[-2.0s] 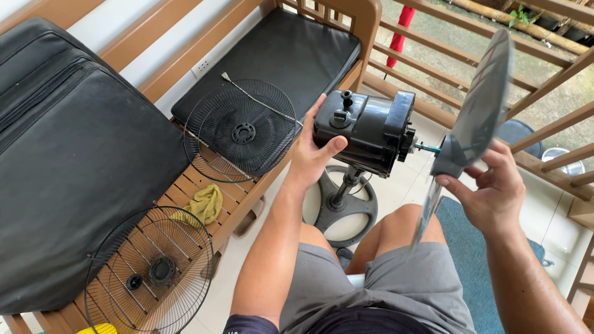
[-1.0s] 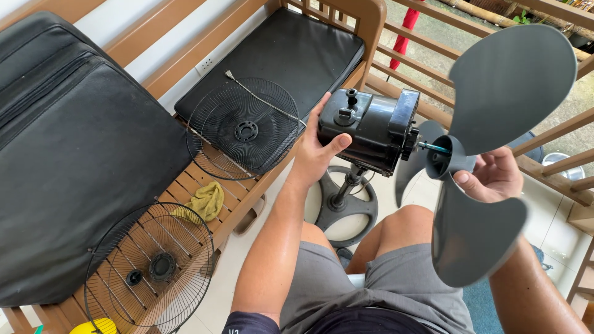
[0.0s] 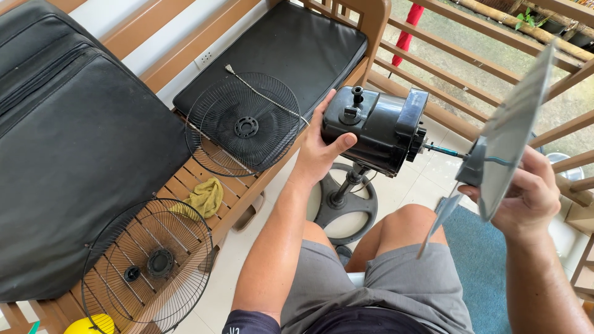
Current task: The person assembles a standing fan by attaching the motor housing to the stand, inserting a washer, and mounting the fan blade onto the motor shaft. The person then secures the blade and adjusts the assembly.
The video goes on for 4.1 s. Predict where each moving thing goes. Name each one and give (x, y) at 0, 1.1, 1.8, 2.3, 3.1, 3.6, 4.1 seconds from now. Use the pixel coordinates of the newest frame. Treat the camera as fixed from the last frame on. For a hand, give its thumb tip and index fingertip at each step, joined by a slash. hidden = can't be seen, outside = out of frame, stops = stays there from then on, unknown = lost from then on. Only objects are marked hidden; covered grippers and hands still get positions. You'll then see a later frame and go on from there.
gray three-blade fan propeller: (477, 163) (442, 145) (445, 144) (463, 150) (509, 152) (458, 92) (410, 81)
black fan motor with stand: (373, 131) (374, 128) (373, 124) (379, 128) (355, 126) (379, 70) (373, 60)
left hand: (354, 137)/(334, 91) (360, 136)/(336, 91) (358, 131)/(336, 87) (364, 137)/(343, 91) (376, 167)/(358, 155) (366, 123)/(353, 112) (362, 114)/(352, 104)
right hand: (465, 184)/(507, 161) (460, 156)/(466, 138) (452, 166)/(462, 130) (465, 143)/(454, 154) (446, 174)/(465, 133) (413, 147)/(442, 93) (418, 159)/(417, 146)

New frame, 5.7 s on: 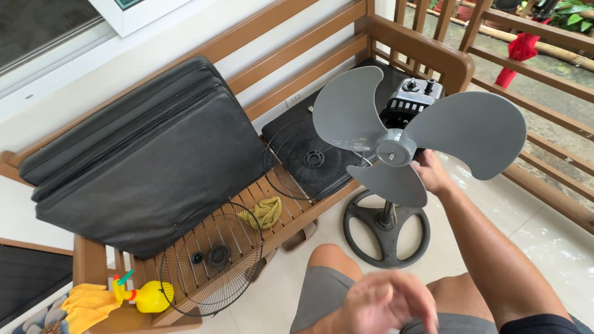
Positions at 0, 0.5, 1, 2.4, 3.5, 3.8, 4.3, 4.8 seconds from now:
gray three-blade fan propeller: (394, 148) (394, 148) (394, 148) (394, 148) (394, 148) (441, 181) (453, 173) (459, 171)
black fan motor with stand: (408, 107) (405, 111) (449, 158) (445, 156) (433, 152) (431, 146) (440, 143) (446, 137)
right hand: (402, 164)/(398, 155) (397, 167)/(405, 158) (405, 182)/(420, 177) (401, 181)/(418, 175) (428, 201)/(429, 182) (421, 191)/(423, 180) stops

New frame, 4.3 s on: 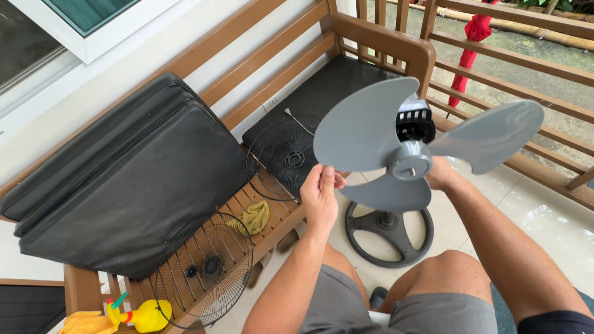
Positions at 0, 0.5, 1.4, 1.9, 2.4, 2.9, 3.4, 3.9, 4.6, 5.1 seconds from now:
gray three-blade fan propeller: (409, 161) (412, 158) (278, 202) (278, 202) (278, 202) (278, 202) (278, 202) (428, 154) (437, 162) (428, 215)
black fan motor with stand: (414, 125) (419, 118) (356, 202) (356, 202) (356, 202) (356, 202) (356, 202) (356, 202) (429, 111) (416, 115)
left hand: (330, 167)/(339, 172) (325, 165)/(337, 166) (260, 256)/(260, 263) (256, 259)/(264, 266) (277, 234)/(282, 235) (293, 218)/(296, 220) (338, 207)/(333, 197) (359, 148)/(371, 144) (390, 125)/(392, 105) (397, 143)/(394, 86)
right hand: (402, 176)/(400, 164) (404, 172)/(401, 162) (415, 246)/(414, 243) (388, 246)/(386, 243) (391, 247)/(389, 241) (401, 253)/(397, 244) (419, 222)/(434, 205) (398, 149)/(451, 129) (403, 162)/(454, 140) (403, 221)/(459, 204)

